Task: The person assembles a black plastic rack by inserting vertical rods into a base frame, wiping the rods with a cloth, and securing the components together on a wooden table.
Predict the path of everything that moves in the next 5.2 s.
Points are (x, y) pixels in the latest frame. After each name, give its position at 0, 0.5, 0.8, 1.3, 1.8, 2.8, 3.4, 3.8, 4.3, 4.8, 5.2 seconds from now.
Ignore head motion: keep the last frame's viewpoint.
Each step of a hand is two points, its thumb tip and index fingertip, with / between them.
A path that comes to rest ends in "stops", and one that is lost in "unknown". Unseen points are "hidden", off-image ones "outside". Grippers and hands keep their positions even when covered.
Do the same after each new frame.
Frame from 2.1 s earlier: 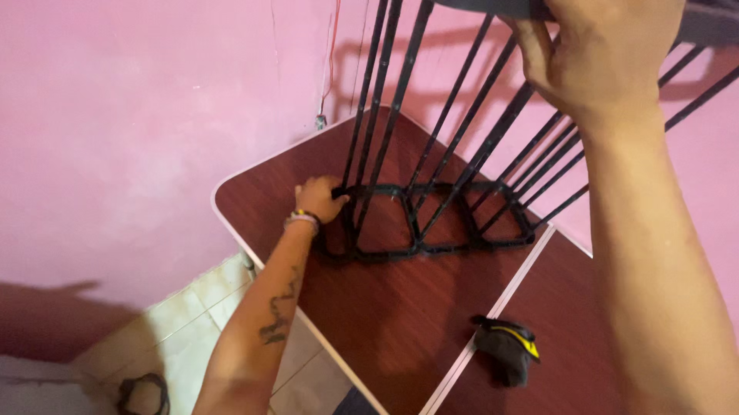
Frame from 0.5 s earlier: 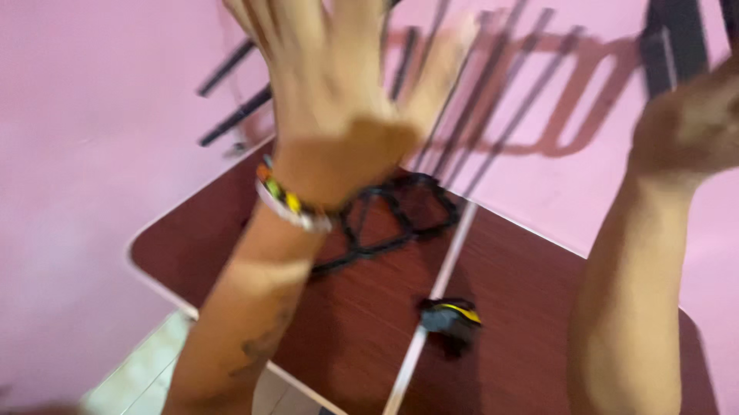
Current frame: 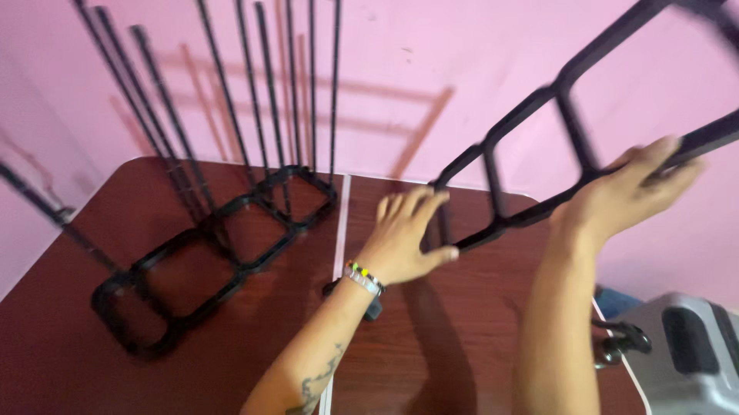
black plastic rack frame with rods: (219, 254) (219, 254) (219, 254) (219, 254) (219, 254) (219, 254) (219, 254) (219, 254) (219, 254) (208, 249) (170, 248)
black plastic rack side frame: (572, 144) (469, 232) (440, 254) (418, 251) (413, 267) (400, 279) (408, 266) (399, 262) stops
black rod: hidden (599, 122) (572, 150) (555, 161) (555, 161) (558, 153) (416, 190) (271, 211) (223, 236) (186, 242) (180, 239)
black rod: hidden (626, 134) (598, 161) (568, 169) (568, 169) (568, 169) (536, 224) (332, 255) (261, 265) (246, 351) (256, 358)
left hand: (454, 255)/(443, 194) (420, 295)/(415, 266) (372, 310)/(353, 258) (336, 301)/(336, 283) (378, 311)/(385, 277) (516, 223)/(507, 221) (318, 286)/(308, 294) (279, 317)/(269, 331) (229, 333)/(218, 330) (164, 350)/(149, 346) (202, 336)/(182, 341)
right hand: (671, 145)/(674, 140) (573, 251)/(564, 249) (536, 277)/(528, 272) (495, 282)/(488, 292) (523, 255)/(544, 253) (517, 251)/(523, 256) (495, 235)/(497, 234) (324, 276)/(317, 271) (273, 278)/(280, 289) (274, 290)/(282, 299) (270, 296)/(270, 297)

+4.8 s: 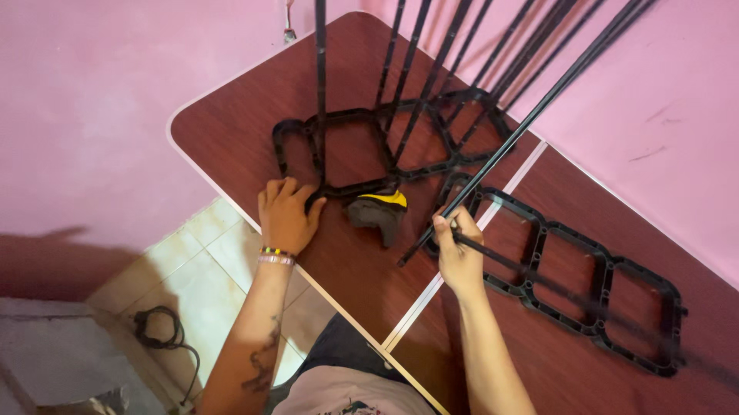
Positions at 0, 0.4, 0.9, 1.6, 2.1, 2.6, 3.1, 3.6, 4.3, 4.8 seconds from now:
black plastic rack frame with rods: (393, 141) (369, 120) (362, 125) stops
black rod: (520, 133) (517, 126) (515, 135) (333, 132) (335, 114) (348, 88) (340, 74) (342, 88) (352, 90) (342, 91)
black rod: (577, 300) (585, 315) (522, 316) (490, 236) (427, 283) (384, 284) (481, 263) (491, 202) (394, 98) (406, 103)
left hand: (322, 199)/(314, 188) (352, 209)/(336, 202) (390, 225)/(377, 202) (337, 206)/(343, 192) (319, 196)/(326, 171) (342, 155)/(335, 146) (343, 150)/(339, 138) (346, 151)/(339, 142) (345, 162)/(340, 157) (327, 176)/(322, 154)
right hand: (438, 217)/(437, 229) (432, 219)/(428, 220) (434, 220)/(434, 221) (344, 217)/(351, 214) (340, 199)/(338, 195) (340, 177)/(341, 170) (346, 180)/(339, 173) (343, 176)/(340, 172) (350, 178)/(362, 192) (354, 186)/(355, 177)

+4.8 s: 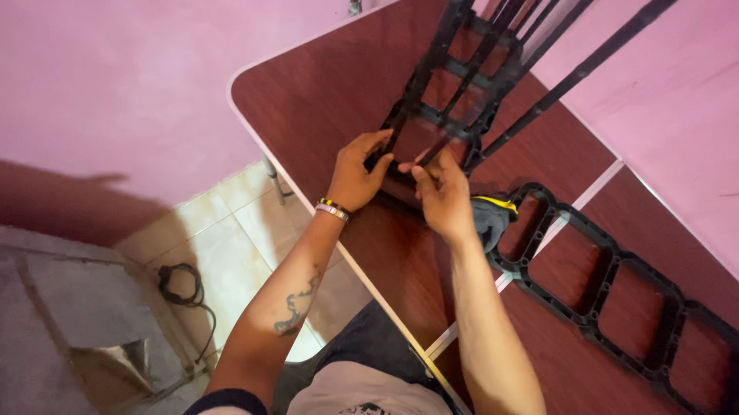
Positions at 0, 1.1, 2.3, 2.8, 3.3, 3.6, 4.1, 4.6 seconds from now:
black plastic rack frame with rods: (450, 115) (450, 115) (450, 115) (436, 122) (425, 158) (417, 166) (556, 118) outside
black rod: (427, 69) (438, 74) (437, 41) hidden hidden hidden hidden hidden
black rod: (497, 90) (519, 87) (491, 61) hidden hidden hidden hidden hidden
left hand: (391, 156)/(390, 133) (394, 157)/(393, 143) (364, 151)/(351, 133) (376, 149)/(355, 99) (393, 166)/(384, 148) (430, 167)/(424, 151) (440, 142)/(422, 117) (566, 188)/(540, 152)
right hand: (418, 170)/(421, 161) (424, 168)/(427, 167) (490, 176)/(509, 164) (472, 145)/(454, 153) (455, 187)/(467, 182) (460, 199)/(458, 185) (530, 226)/(531, 218) (663, 271)/(734, 240)

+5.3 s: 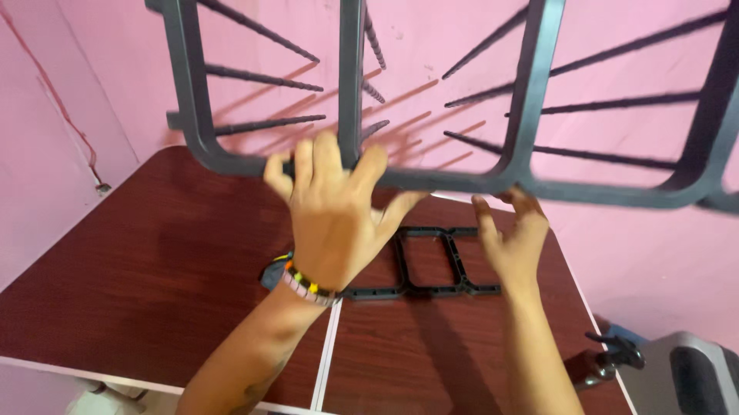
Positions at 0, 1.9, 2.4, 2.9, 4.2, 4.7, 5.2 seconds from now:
black plastic rack frame with rods: (445, 92) hidden (559, 223) (542, 213) (410, 198) stops
black rod: hidden (249, 274) (249, 274) (249, 274) (266, 257) (176, 240) (214, 243)
right hand: (478, 200)/(493, 187) (470, 266)/(509, 252) (545, 172)/(541, 127) (537, 130)/(509, 116) (347, 280)/(353, 265) (350, 288)/(356, 271) (353, 277)/(352, 263)

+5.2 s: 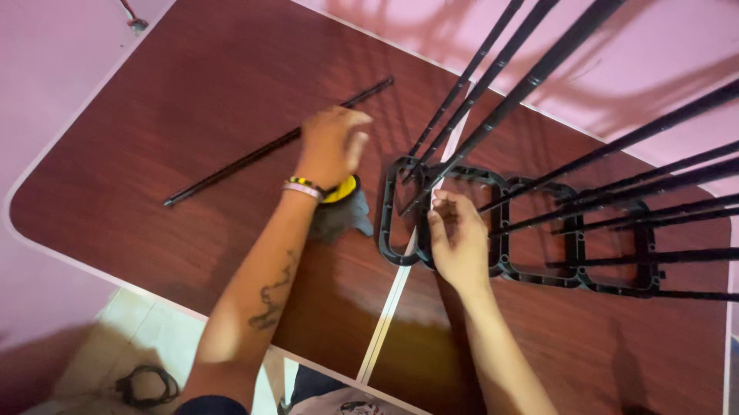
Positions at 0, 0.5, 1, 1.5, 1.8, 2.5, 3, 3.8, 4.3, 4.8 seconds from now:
black plastic rack frame with rods: (600, 150) (600, 150) (600, 150) (600, 150) (600, 150) (600, 150) (600, 150) outside outside outside
black rod: (281, 141) (281, 141) (288, 137) (288, 154) (401, 173) (641, 236) (641, 206) (574, 136) (593, 48) (574, 96)
left hand: (360, 137)/(363, 120) (395, 164)/(400, 147) (323, 145)/(313, 118) (278, 178)/(274, 167) (357, 254)/(358, 237) (509, 314)/(509, 295) (540, 165)/(545, 146) outside outside outside
right hand: (434, 212)/(437, 195) (434, 154)/(440, 135) (458, 169)/(457, 156) (446, 238)/(451, 224) (462, 249)/(462, 227) (626, 256)/(614, 214) (687, 85)/(700, 50) (605, 57)/(594, 51) (577, 67)/(575, 49) (592, 55)/(575, 56)

